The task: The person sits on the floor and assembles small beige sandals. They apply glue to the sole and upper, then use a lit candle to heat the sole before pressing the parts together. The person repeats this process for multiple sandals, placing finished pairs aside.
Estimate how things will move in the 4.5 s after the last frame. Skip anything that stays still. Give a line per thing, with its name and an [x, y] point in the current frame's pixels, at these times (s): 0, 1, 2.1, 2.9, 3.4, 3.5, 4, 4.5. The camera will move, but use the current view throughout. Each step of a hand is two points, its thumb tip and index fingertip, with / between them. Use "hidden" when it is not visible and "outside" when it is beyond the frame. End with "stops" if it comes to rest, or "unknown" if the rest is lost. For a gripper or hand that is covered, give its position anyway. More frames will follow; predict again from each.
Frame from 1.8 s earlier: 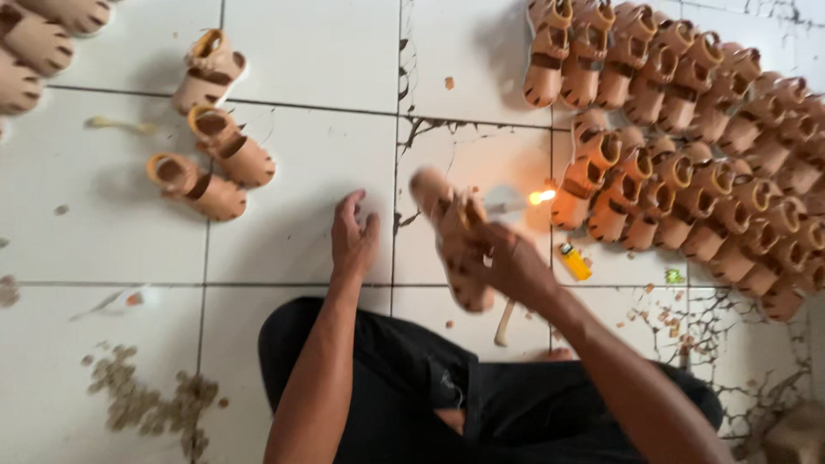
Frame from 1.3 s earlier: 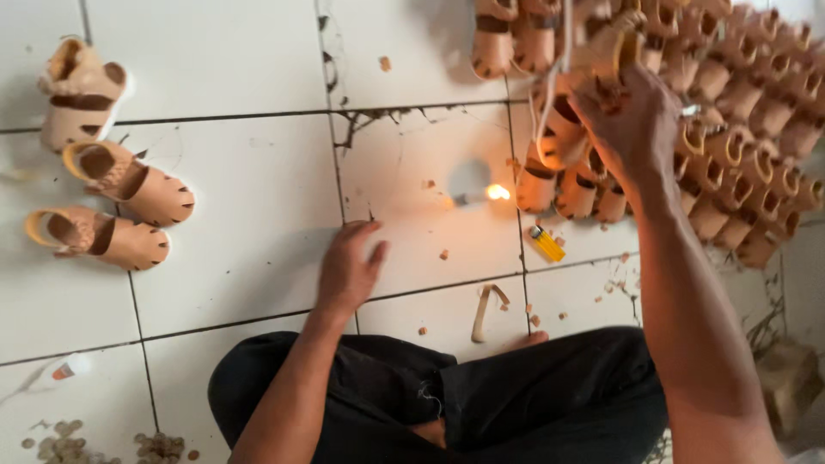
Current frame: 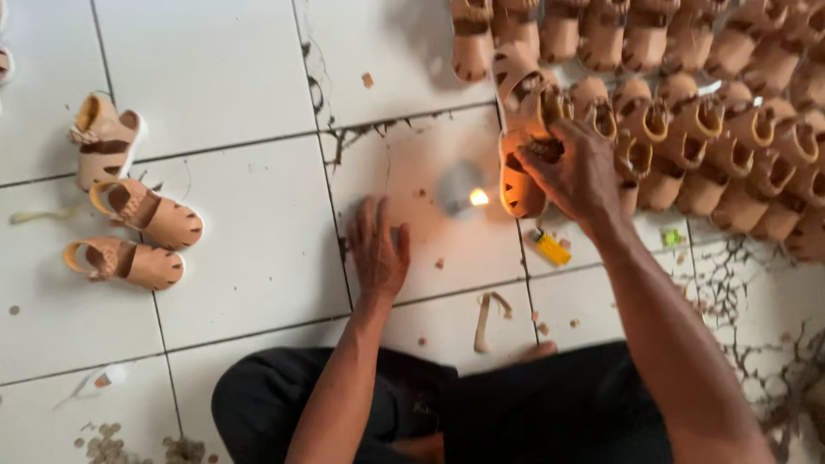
nested pair of beige sandals: [523, 135] [524, 179] stops
beige sandal with braided strap: [151, 214] [151, 214] [414, 281] [494, 328] [503, 339] [504, 333] [570, 224] [513, 142]
beige sandal with braided strap: [128, 263] [128, 263] [388, 301] stops
left hand: [403, 228]/[384, 202] [382, 205]/[361, 181] [391, 286]/[393, 253] [488, 367]/[470, 295] [493, 382]/[473, 303] [492, 381]/[472, 301] [402, 272]/[394, 251] [386, 258]/[388, 232]
right hand: [515, 155]/[540, 140] [536, 197]/[545, 168] [422, 309]/[441, 256] [510, 334]/[506, 291] [505, 352]/[510, 301] [505, 349]/[510, 302] [594, 221]/[602, 188] [553, 140]/[571, 103]

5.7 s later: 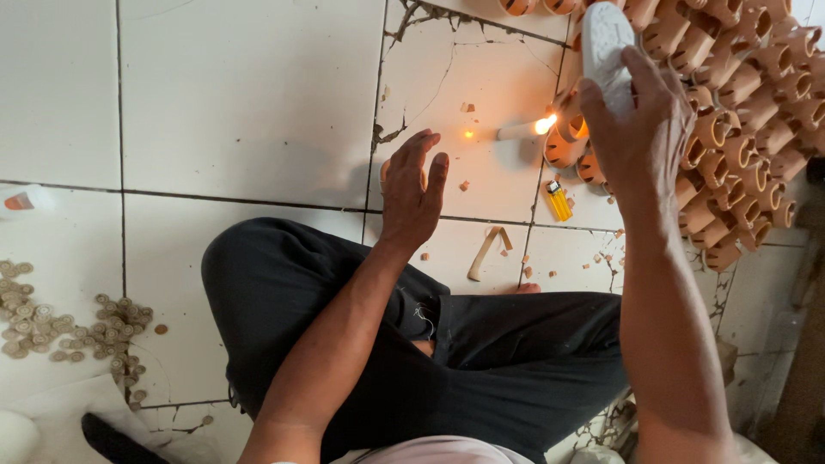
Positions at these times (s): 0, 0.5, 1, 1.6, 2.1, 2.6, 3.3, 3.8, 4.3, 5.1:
beige sandal with braided strap: [605, 62] [613, 65] [606, 59] [588, 83] [546, 216] [605, 148] [601, 110] [599, 116] [553, 191] [532, 320]
left hand: [443, 158]/[436, 137] [446, 158]/[437, 139] [449, 159]/[438, 139] [449, 160]/[438, 140] [511, 232]/[510, 152] [526, 244]/[519, 195] [504, 209]/[493, 193] [500, 206]/[490, 193] [492, 212]/[497, 179] [489, 285]/[494, 235]
right hand: [593, 86]/[629, 52] [606, 82]/[631, 61] [598, 80]/[632, 45] [594, 88]/[616, 64] [616, 188]/[559, 192] [639, 163]/[608, 146] [653, 99]/[618, 119] [643, 107]/[613, 130] [576, 191]/[545, 180] [548, 303]/[530, 273]

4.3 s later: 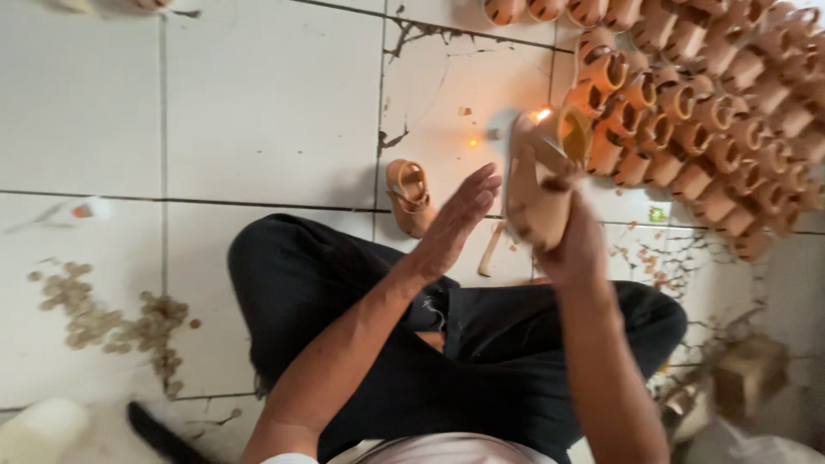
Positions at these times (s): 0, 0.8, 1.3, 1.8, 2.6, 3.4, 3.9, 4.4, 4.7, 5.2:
beige sandal with braided strap: [544, 174] [511, 274] [522, 274] [503, 389] [497, 418] [485, 301] [490, 212] [487, 206] stops
beige sandal with braided strap: [411, 197] [411, 197] [411, 197] [411, 197] [411, 197] [411, 197] [411, 197] [445, 234] [524, 229] [622, 120]
left hand: [488, 198]/[494, 171] [483, 259]/[489, 218] [487, 256]/[499, 227] [453, 279]/[512, 336] [469, 316]/[493, 370] [447, 256]/[490, 257] [416, 222]/[411, 184] [426, 208]/[432, 210] [479, 214]/[494, 216] [499, 125]/[502, 90]
right hand: [572, 177]/[542, 170] [541, 274]/[524, 249] [523, 273]/[521, 254] [514, 376]/[489, 316] [514, 395]/[498, 355] [522, 287]/[522, 251] [475, 245]/[504, 215] [470, 270]/[472, 233] [543, 252]/[544, 224] [633, 145]/[649, 121]

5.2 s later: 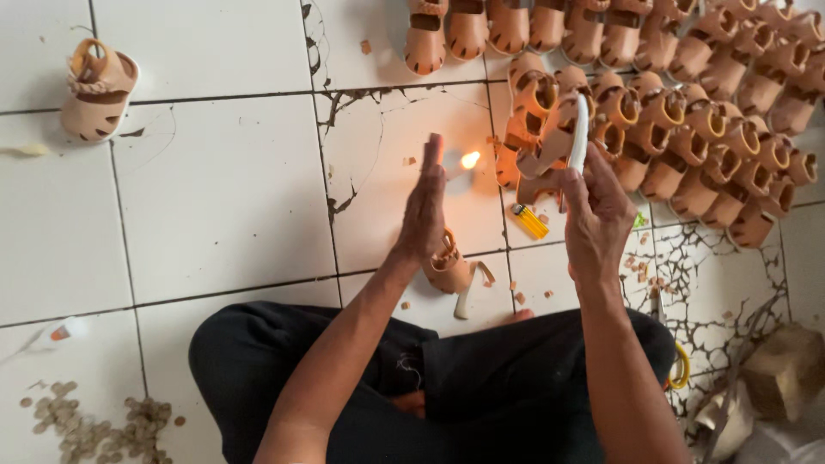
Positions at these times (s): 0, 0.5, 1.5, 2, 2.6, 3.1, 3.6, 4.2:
beige sandal with braided strap: [557, 144] [514, 108] [517, 115] [515, 138] [558, 217] [503, 134] [514, 130] [502, 143]
left hand: [436, 173]/[436, 137] [449, 171]/[451, 139] [449, 171]/[452, 140] [447, 174]/[434, 125] [541, 275]/[521, 209] [533, 277]/[528, 255] [536, 282]/[530, 263] [535, 284]/[530, 263]
right hand: [570, 170]/[584, 141] [527, 126]/[556, 89] [528, 143]/[562, 111] [542, 164]/[558, 138] [597, 229]/[570, 211] [555, 119]/[543, 157] [563, 116]/[544, 149] [546, 122]/[542, 159]

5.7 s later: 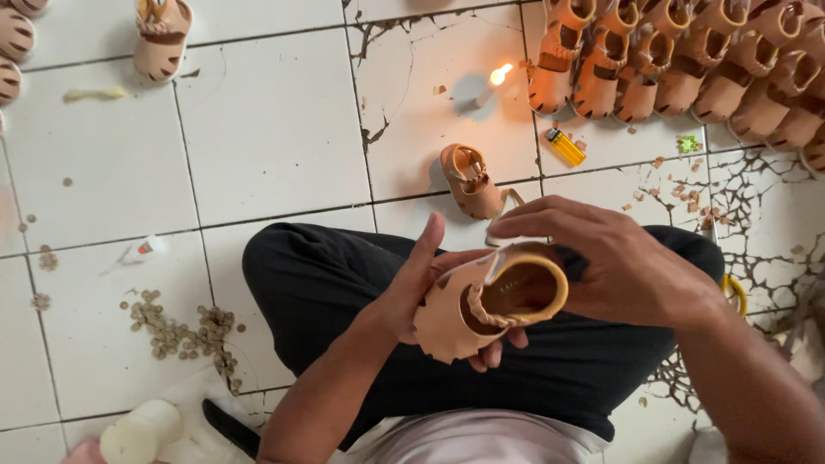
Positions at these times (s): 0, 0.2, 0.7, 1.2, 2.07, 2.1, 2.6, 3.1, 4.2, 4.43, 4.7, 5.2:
beige sandal with braided strap: [472, 182] [472, 182] [472, 182] [472, 182] [470, 177] [471, 179] [447, 196] [445, 206] outside stops
beige sandal with braided strap: [487, 303] [495, 329] [481, 337] [477, 372] [394, 188] [394, 191] [408, 201] [403, 200] outside stops
yellow lighter: [566, 147] [566, 147] [566, 147] [566, 147] [566, 147] [566, 147] [566, 147] [566, 147] [566, 147] [566, 147] [545, 150] [507, 203]
left hand: [428, 213]/[529, 263] [445, 232]/[526, 299] [460, 243]/[520, 330] [487, 310]/[500, 360] [404, 213]/[364, 173] [400, 221]/[365, 174] [384, 212]/[393, 169] [370, 211]/[387, 171] [358, 146]/[337, 122] [356, 144]/[339, 124] [359, 152]/[342, 130] [395, 195]/[383, 170]
right hand: [526, 302]/[500, 234] [515, 316]/[497, 265] [529, 338]/[508, 286] [532, 360]/[497, 328] [476, 208]/[488, 156] [478, 209]/[489, 157] [471, 210]/[451, 170] [449, 233]/[445, 179] [382, 126]/[386, 100] [514, 163]/[512, 148] [538, 142]/[546, 130] [491, 197]/[491, 183]

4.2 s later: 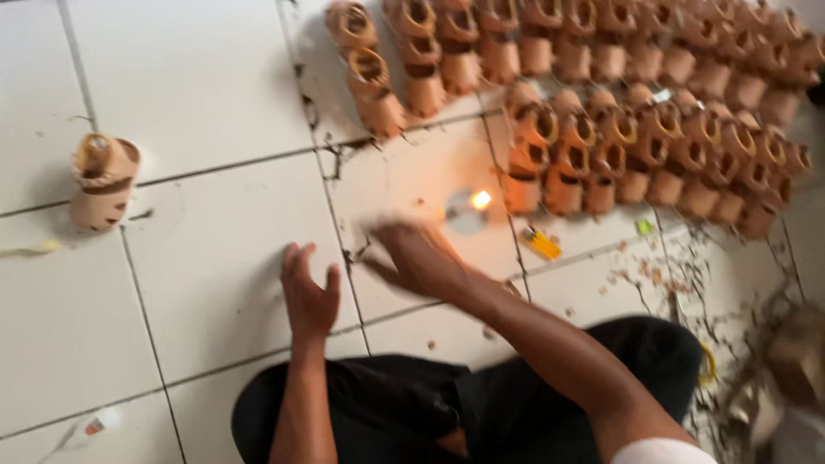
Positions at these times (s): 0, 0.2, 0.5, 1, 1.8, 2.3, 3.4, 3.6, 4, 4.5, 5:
yellow lighter: [541, 244] [541, 244] [525, 248] [505, 321] [685, 334] [639, 234] [499, 254] [472, 217] [553, 219] outside hidden
left hand: [338, 260]/[312, 237] [335, 260]/[314, 240] [342, 274]/[323, 255] [391, 326]/[375, 298] [450, 341]/[443, 282] [383, 274]/[371, 234] [346, 235]/[343, 230] [329, 223]/[330, 138] [347, 305]/[353, 195] unknown
right hand: [370, 255]/[369, 226] [500, 268]/[494, 251] [517, 241]/[522, 229] [488, 314]/[485, 298] [692, 345]/[655, 304] [631, 241]/[616, 219] [496, 265]/[481, 252] [464, 227]/[446, 207] [548, 228]/[547, 225] outside/[813, 403] unknown

